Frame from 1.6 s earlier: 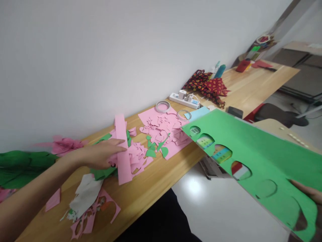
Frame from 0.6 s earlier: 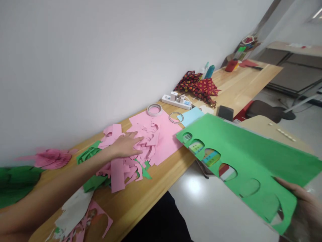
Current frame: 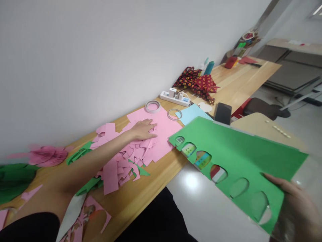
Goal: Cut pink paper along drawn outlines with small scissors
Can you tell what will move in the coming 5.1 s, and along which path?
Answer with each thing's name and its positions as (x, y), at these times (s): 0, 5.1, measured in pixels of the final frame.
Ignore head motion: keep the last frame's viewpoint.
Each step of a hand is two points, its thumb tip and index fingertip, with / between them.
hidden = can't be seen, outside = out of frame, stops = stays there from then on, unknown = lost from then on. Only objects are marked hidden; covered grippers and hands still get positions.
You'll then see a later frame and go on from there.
pile of pink paper scraps: (132, 153) (111, 171)
left hand: (156, 135)/(156, 124) (149, 144)/(150, 130)

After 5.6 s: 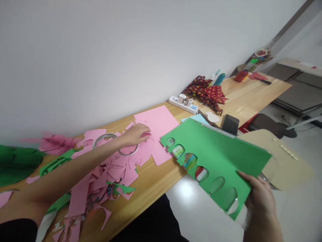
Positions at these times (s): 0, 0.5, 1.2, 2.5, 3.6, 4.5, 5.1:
green cut-out sheet with paper pack: hidden hidden (192, 151) (200, 148) (201, 148) (174, 134) (166, 136)
pile of pink paper scraps: (115, 167) (115, 167) (115, 167) (114, 169) (101, 175) stops
small pink paper rectangle: (144, 130) (143, 120) (160, 127) stops
left hand: (149, 137)/(150, 134) (153, 127)/(158, 122) (158, 127)/(158, 121) (148, 132)/(145, 128) (141, 123)/(136, 118) (138, 123)/(137, 118) (132, 127)/(130, 123)

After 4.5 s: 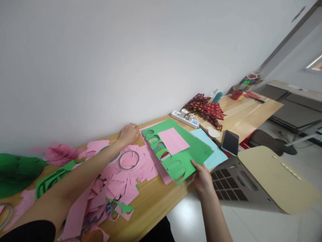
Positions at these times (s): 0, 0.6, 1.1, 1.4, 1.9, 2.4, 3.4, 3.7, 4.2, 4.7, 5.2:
green cut-out sheet with paper pack: (176, 148) (168, 149) (165, 144) (163, 143) (163, 142) (163, 142) (162, 141) (162, 141) (163, 145) (164, 146) (167, 144)
light blue paper sheet: (210, 149) (210, 149) (210, 149) (209, 150) (212, 151) (210, 152) (203, 154) (197, 146) stops
left hand: (140, 134)/(139, 130) (135, 138)/(133, 135) (141, 138)/(140, 137) (149, 143)/(144, 139) (150, 146)/(145, 138) (183, 168)/(185, 161) (172, 155)/(177, 154) (179, 165)/(178, 152) (166, 165)/(165, 165) (164, 171)/(174, 164) (164, 168)/(168, 163)
right hand: (192, 160)/(194, 156) (183, 160)/(184, 158) (176, 151)/(178, 149) (200, 148)/(202, 155) (226, 161)/(224, 160) (223, 165)/(221, 165) (214, 166)/(220, 171) (211, 157)/(212, 160) (167, 177)/(170, 169) (168, 178)/(171, 166) (169, 169)/(172, 158)

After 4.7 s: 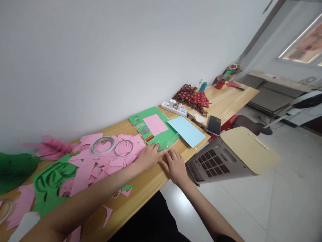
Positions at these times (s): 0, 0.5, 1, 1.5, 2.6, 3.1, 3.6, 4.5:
green cut-out sheet with paper pack: (154, 129) (155, 128) (143, 131) stops
light blue paper sheet: (187, 131) (187, 131) (184, 129) (167, 128) (164, 130) stops
black smartphone: (214, 126) (214, 126) (214, 126) (214, 126) (213, 120) (173, 127) (167, 125) (171, 128)
right hand: (161, 161)/(164, 151) (162, 153)/(165, 144) (186, 141)/(181, 137) (169, 138)/(168, 134) (208, 125)/(215, 124) (176, 137)/(180, 127) (170, 134)/(174, 124) (192, 119)/(196, 118)

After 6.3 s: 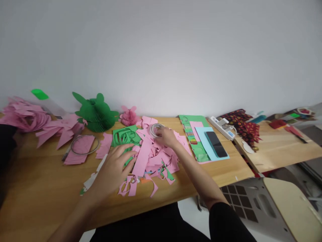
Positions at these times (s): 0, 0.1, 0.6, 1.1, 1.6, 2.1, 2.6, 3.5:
thick tape roll: (157, 130) (156, 130) (181, 116) (190, 120) (190, 119) (191, 119) (195, 120) (203, 119)
thin tape ring: (158, 131) (157, 131) (185, 117) (191, 119) (193, 117) (192, 114) (206, 113) (203, 118)
left hand: (133, 158)/(136, 155) (136, 155)/(138, 153) (146, 146)/(147, 143) (144, 145)/(144, 143) (145, 144)/(144, 142) (146, 142)/(147, 141) (188, 121)/(190, 123) (201, 121)/(199, 126)
right hand: (157, 138)/(156, 140) (157, 137)/(156, 138) (184, 122)/(182, 122) (189, 125)/(188, 126) (192, 120)/(191, 122) (195, 117)/(196, 119) (217, 111)/(211, 116) (218, 119)/(208, 121)

